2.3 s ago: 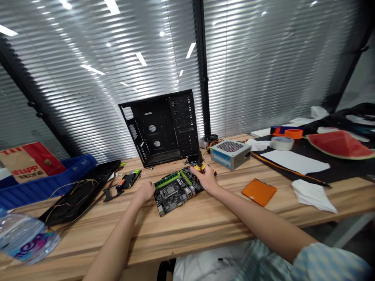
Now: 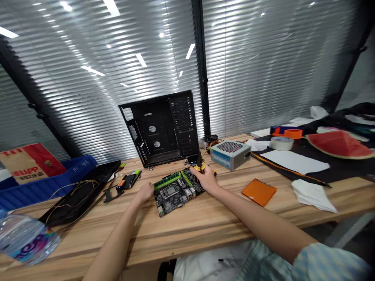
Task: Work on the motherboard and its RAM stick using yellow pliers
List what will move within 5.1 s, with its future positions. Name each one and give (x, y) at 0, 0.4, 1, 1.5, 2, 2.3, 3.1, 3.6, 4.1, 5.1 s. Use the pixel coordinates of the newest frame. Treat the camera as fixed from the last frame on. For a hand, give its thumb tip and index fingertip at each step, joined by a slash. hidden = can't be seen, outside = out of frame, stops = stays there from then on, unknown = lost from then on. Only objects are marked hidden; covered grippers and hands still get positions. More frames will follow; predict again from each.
right hand: (191, 168)/(194, 168) (191, 168)/(194, 168) (190, 168)/(193, 167) (190, 168)/(193, 166) (190, 168)/(193, 168) (191, 168)/(194, 168) (191, 168)/(194, 168) (191, 168)/(193, 167) (191, 169)/(193, 169) (187, 175)/(191, 174)

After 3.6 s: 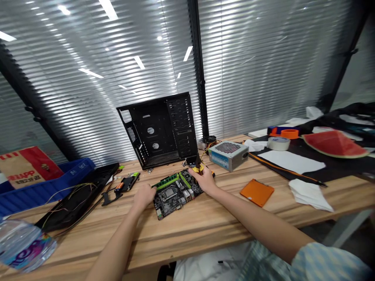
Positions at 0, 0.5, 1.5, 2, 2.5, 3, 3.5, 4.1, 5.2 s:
right hand: (189, 170)/(192, 169) (189, 170)/(192, 170) (186, 177)/(190, 176) stops

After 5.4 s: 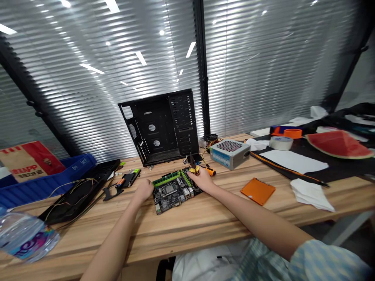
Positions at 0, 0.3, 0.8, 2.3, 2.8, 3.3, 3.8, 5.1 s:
left hand: (150, 183)/(151, 188) (149, 178)/(149, 185) (155, 177)/(151, 188) (154, 177)/(151, 189) (154, 177)/(151, 188) (154, 178)/(152, 187) (154, 177)/(151, 186) (160, 180)/(162, 178)

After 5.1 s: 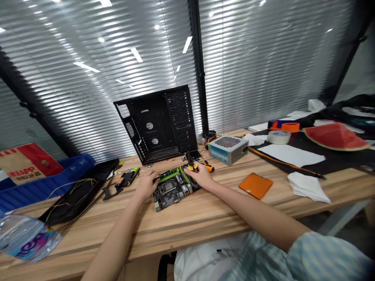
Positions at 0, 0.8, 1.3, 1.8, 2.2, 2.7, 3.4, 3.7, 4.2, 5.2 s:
green RAM stick: (167, 174) (167, 174) (167, 174) (167, 174) (167, 173) (167, 172) (166, 165) (174, 173) (174, 179) (181, 191)
yellow-handled pliers: (192, 165) (193, 167) (193, 168) (193, 168) (196, 165) (198, 161) (193, 166) (191, 171) (188, 175) (188, 180)
left hand: (159, 178)/(161, 176) (169, 186)/(167, 180) (170, 191)/(168, 182) (169, 187)/(167, 181) (158, 178)/(159, 175) (156, 176)/(158, 176) (162, 171)/(161, 172) (168, 177)/(169, 177) (172, 182)/(171, 183) (174, 185)/(174, 187)
right hand: (185, 170)/(189, 169) (185, 168)/(190, 170) (185, 170)/(188, 171) (185, 170)/(188, 171) (188, 166)/(191, 167) (188, 165)/(194, 164) (186, 174)/(194, 164) (185, 181)/(190, 167) (186, 186)/(187, 172) (190, 190)/(186, 174)

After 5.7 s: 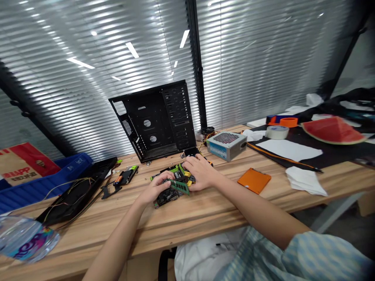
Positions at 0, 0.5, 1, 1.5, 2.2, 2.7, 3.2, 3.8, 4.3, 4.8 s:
green RAM stick: (179, 187) (178, 183) (176, 178) (174, 175) (171, 173) (169, 168) (170, 168) (170, 164) stops
yellow-handled pliers: (187, 176) (187, 175) (187, 175) (186, 173) (185, 171) (183, 170) (183, 170) (184, 169) (186, 166) (186, 166)
left hand: (173, 182)/(172, 184) (172, 181)/(174, 179) (172, 179)/(172, 177) (171, 185)/(173, 172) (170, 179)/(170, 171) (171, 177)/(170, 169) (172, 178)/(171, 170) (173, 179)/(175, 171) (171, 176)/(169, 168) (164, 173)/(162, 165)
right hand: (188, 187)/(184, 170) (187, 186)/(184, 168) (188, 187)/(184, 171) (187, 185)/(184, 170) (185, 181)/(183, 168) (183, 180)/(180, 165) (184, 179)/(180, 165) (185, 176)/(181, 163) (186, 175)/(182, 162) (186, 172)/(184, 160)

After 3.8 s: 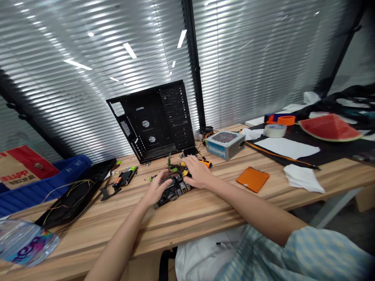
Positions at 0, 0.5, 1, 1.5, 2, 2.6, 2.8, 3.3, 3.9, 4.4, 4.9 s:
yellow-handled pliers: (183, 169) (185, 166) (185, 166) stops
left hand: (173, 179)/(174, 171) (170, 177)/(169, 168) (163, 173)/(161, 166) (163, 173)/(159, 165) (167, 175)/(163, 167) (165, 174)/(163, 166) (163, 174)/(163, 166) (161, 172)/(161, 165) stops
right hand: (184, 176)/(180, 163) (185, 175)/(181, 162) (185, 172)/(183, 160) (185, 170)/(185, 163) (186, 166)/(187, 167) (186, 168)/(188, 172) (186, 168)/(188, 172) (186, 168)/(188, 172) stops

